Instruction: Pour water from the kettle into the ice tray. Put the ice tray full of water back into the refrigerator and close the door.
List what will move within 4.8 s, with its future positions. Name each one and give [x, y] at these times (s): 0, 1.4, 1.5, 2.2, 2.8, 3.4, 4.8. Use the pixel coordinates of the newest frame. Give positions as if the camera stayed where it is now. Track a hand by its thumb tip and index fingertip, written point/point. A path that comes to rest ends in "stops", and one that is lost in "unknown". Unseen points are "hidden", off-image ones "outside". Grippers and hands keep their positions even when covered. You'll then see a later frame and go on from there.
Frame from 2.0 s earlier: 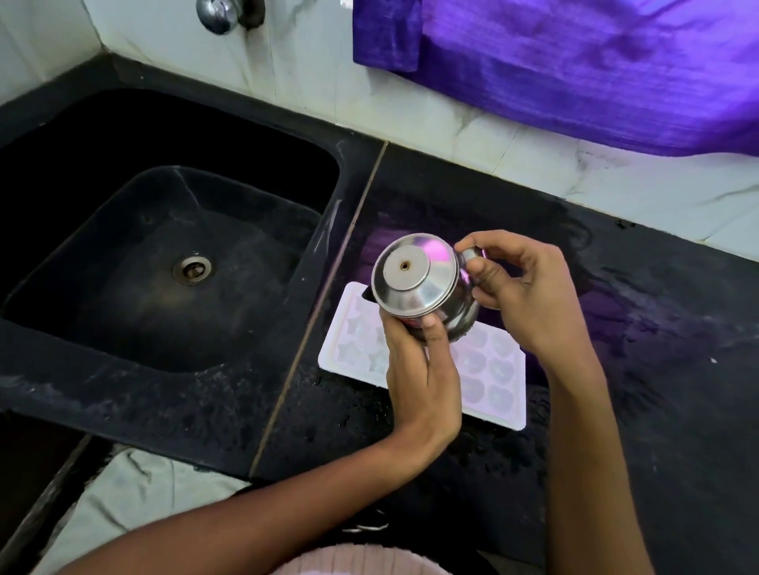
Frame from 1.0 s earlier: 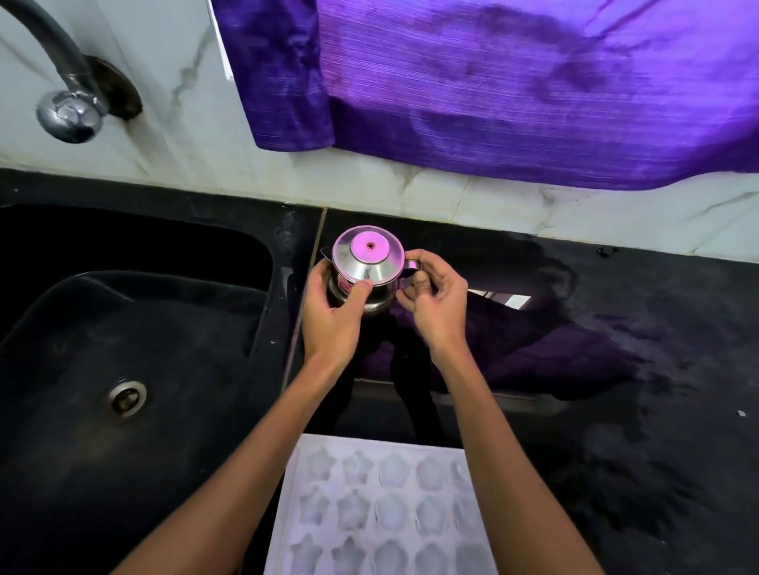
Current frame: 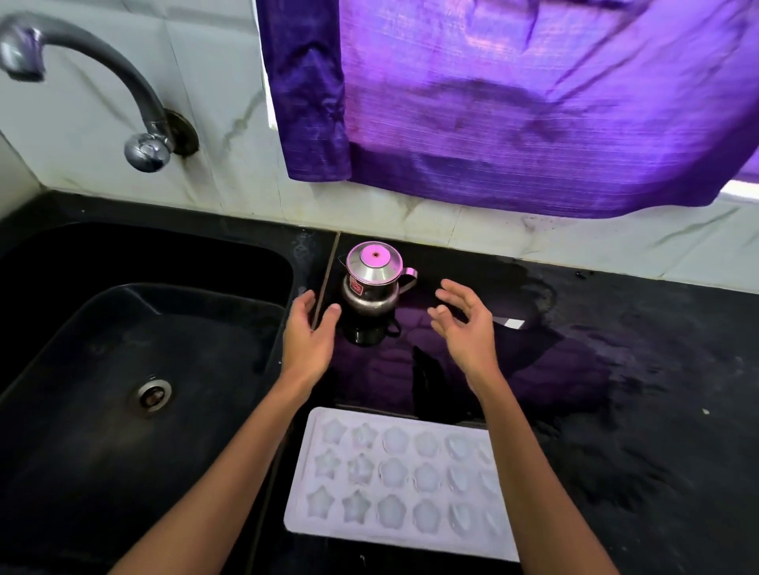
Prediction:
white ice tray: [409, 477] [408, 473] [409, 474] [409, 478] [292, 497] outside hidden
left hand: [335, 306]/[313, 292] [291, 489]/[289, 446] [292, 488]/[290, 447] [293, 496]/[299, 456] outside/[151, 532] outside unknown
right hand: [437, 308]/[440, 282] [516, 494]/[509, 475] [517, 494]/[508, 475] [519, 491]/[513, 474] [402, 456]/[393, 437] outside unknown

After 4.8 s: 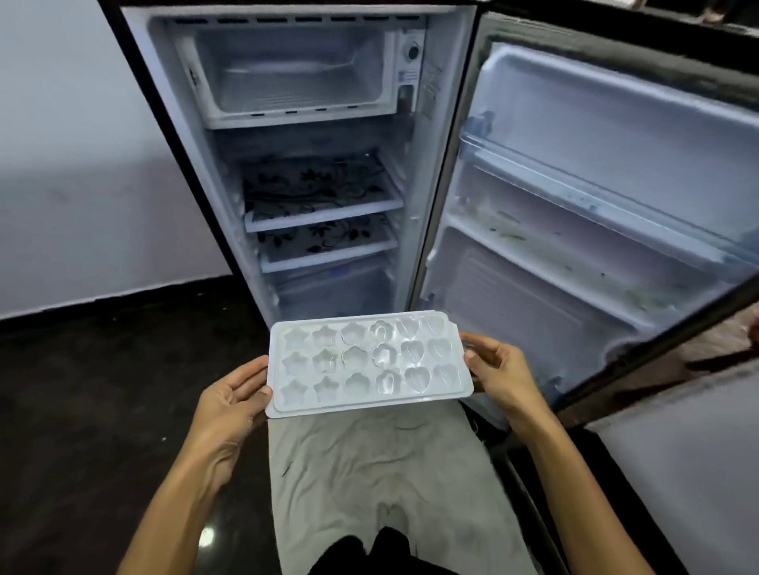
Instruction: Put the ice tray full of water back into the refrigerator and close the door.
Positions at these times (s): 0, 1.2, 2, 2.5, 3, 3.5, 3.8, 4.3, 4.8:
white ice tray: [368, 360] [326, 162] [300, 82] stops
left hand: [273, 389]/[273, 359] [245, 184]/[250, 167] [233, 74]/[229, 68] [234, 79]/[241, 76] [230, 83]/[237, 84] [252, 83]/[238, 69] [289, 90]/[273, 80] [373, 121]/[353, 106] [545, 233]/[522, 202]
right hand: [465, 351]/[451, 336] [395, 145]/[387, 139] [358, 76]/[355, 71] unknown

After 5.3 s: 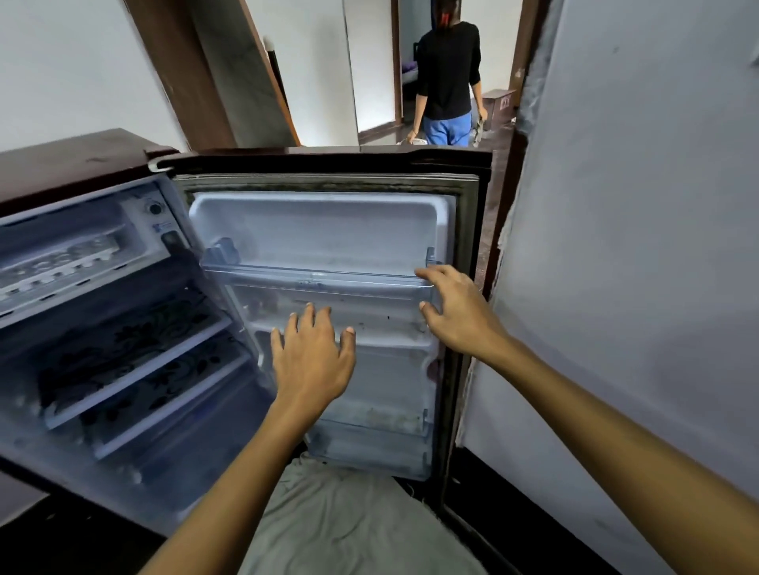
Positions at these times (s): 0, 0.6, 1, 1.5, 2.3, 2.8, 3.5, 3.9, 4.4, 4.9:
maroon refrigerator door: [344, 320] [340, 322] [333, 324] [318, 339] [227, 398] [196, 378] [146, 353] [149, 338] [146, 326] [147, 318]
left hand: [348, 327]/[326, 306] [365, 348]/[338, 334] [360, 375]/[329, 356] [298, 436]/[270, 430] [206, 547]/[148, 531] [139, 570]/[73, 550] outside outside outside outside
right hand: [421, 300]/[416, 264] [426, 320]/[413, 273] [418, 333]/[401, 294] [331, 419]/[303, 367] [255, 501]/[215, 484] [194, 484]/[177, 424] outside outside outside outside

